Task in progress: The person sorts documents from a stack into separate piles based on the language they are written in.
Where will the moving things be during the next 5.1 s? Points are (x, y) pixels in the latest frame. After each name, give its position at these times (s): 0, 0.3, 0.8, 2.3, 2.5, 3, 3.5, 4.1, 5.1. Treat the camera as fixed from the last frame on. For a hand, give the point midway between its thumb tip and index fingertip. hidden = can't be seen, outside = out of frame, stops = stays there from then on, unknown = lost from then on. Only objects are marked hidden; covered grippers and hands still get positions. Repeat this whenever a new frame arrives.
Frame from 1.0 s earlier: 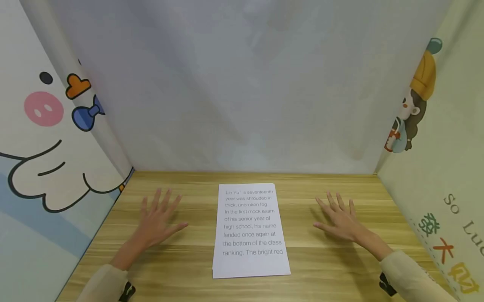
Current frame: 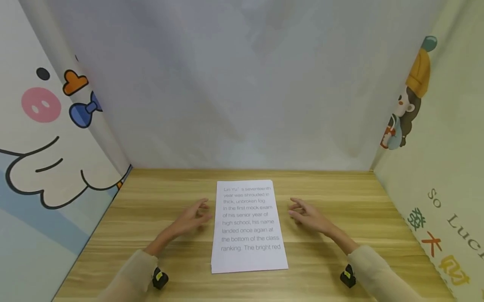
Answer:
white sheet with English text: (247, 223) (247, 223) (251, 217) (253, 216) (254, 217) (253, 218) (253, 216) (252, 209) (239, 206)
left hand: (208, 203) (216, 207) (219, 201) (223, 205) (224, 209) (222, 211) (222, 213) (219, 210) (206, 207)
right hand: (284, 202) (277, 204) (276, 200) (279, 202) (280, 204) (275, 212) (278, 208) (278, 203) (268, 203)

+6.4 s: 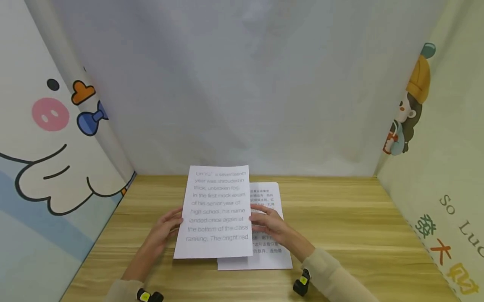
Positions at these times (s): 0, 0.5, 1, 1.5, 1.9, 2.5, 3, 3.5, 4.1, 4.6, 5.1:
white sheet with English text: (216, 209) (200, 211) (187, 215) (179, 221) stops
left hand: (184, 210) (170, 211) (158, 212) (151, 218) (149, 219) (142, 218) (156, 212) (187, 212) (211, 217) (217, 219) (220, 219)
right hand: (246, 207) (231, 208) (216, 211) (208, 216) (209, 219) (206, 219) (218, 215) (251, 212) (280, 214) stops

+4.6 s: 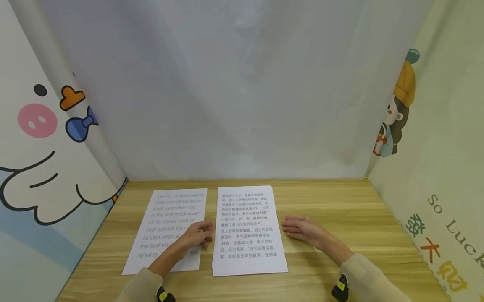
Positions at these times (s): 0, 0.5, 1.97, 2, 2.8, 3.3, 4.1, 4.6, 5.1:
white sheet with Chinese text: (247, 228) (247, 228) (249, 229) (249, 229) (252, 227) (255, 219) (274, 218) (295, 220) (316, 218)
left hand: (212, 224) (214, 224) (217, 223) (217, 223) (218, 225) (221, 220) (240, 219) (260, 221) (280, 219)
right hand: (282, 217) (278, 217) (279, 220) (278, 220) (277, 220) (281, 216) (299, 216) (318, 217) (337, 216)

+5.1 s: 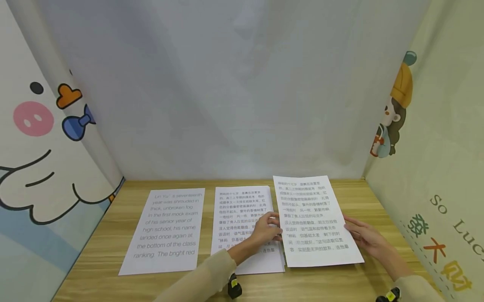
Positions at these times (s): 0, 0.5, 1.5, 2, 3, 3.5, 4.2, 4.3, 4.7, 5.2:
white sheet with Chinese text: (312, 219) (327, 221) (331, 227) stops
left hand: (277, 219) (290, 219) (290, 220) (271, 216) (217, 221) (209, 224) (212, 224) (213, 224) (214, 225) (217, 226)
right hand: (333, 217) (347, 218) (360, 223) (348, 219) (299, 217) (281, 219) (277, 218) (277, 218) (274, 220) (272, 224)

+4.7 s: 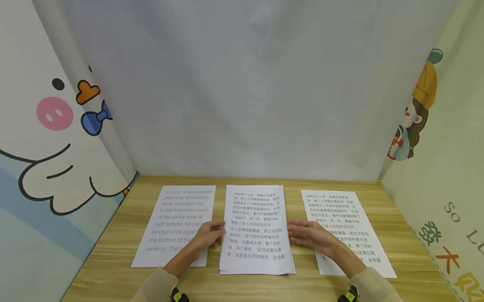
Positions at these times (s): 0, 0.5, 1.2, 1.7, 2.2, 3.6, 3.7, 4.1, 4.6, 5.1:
white sheet with Chinese text: (256, 227) (260, 229) (261, 230) (262, 222) (269, 217) (305, 215) (313, 214) (333, 219) (347, 224) (347, 233)
left hand: (224, 223) (227, 224) (228, 229) (227, 225) (234, 222) (269, 221) (276, 222) (296, 223) (309, 228) (308, 232)
right hand: (285, 221) (282, 225) (282, 228) (286, 223) (294, 220) (329, 219) (335, 219) (356, 222) (368, 225) unknown

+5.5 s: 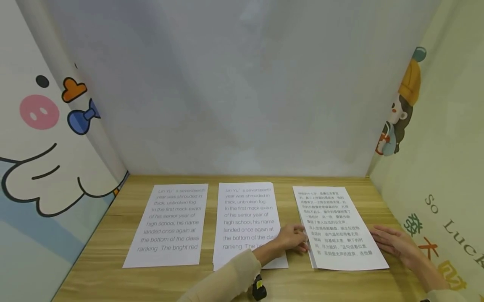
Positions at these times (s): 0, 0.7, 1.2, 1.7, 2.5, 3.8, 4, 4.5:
white sheet with English text: (248, 223) (248, 223) (248, 223) (248, 223) (248, 223) (255, 222) (257, 222) (259, 224)
left hand: (300, 228) (289, 225) (256, 222) (228, 213) (213, 220) (221, 220) (222, 219) (225, 222)
right hand: (363, 225) (360, 226) (335, 219) (305, 214) (286, 217) (286, 216) (286, 216) (279, 222)

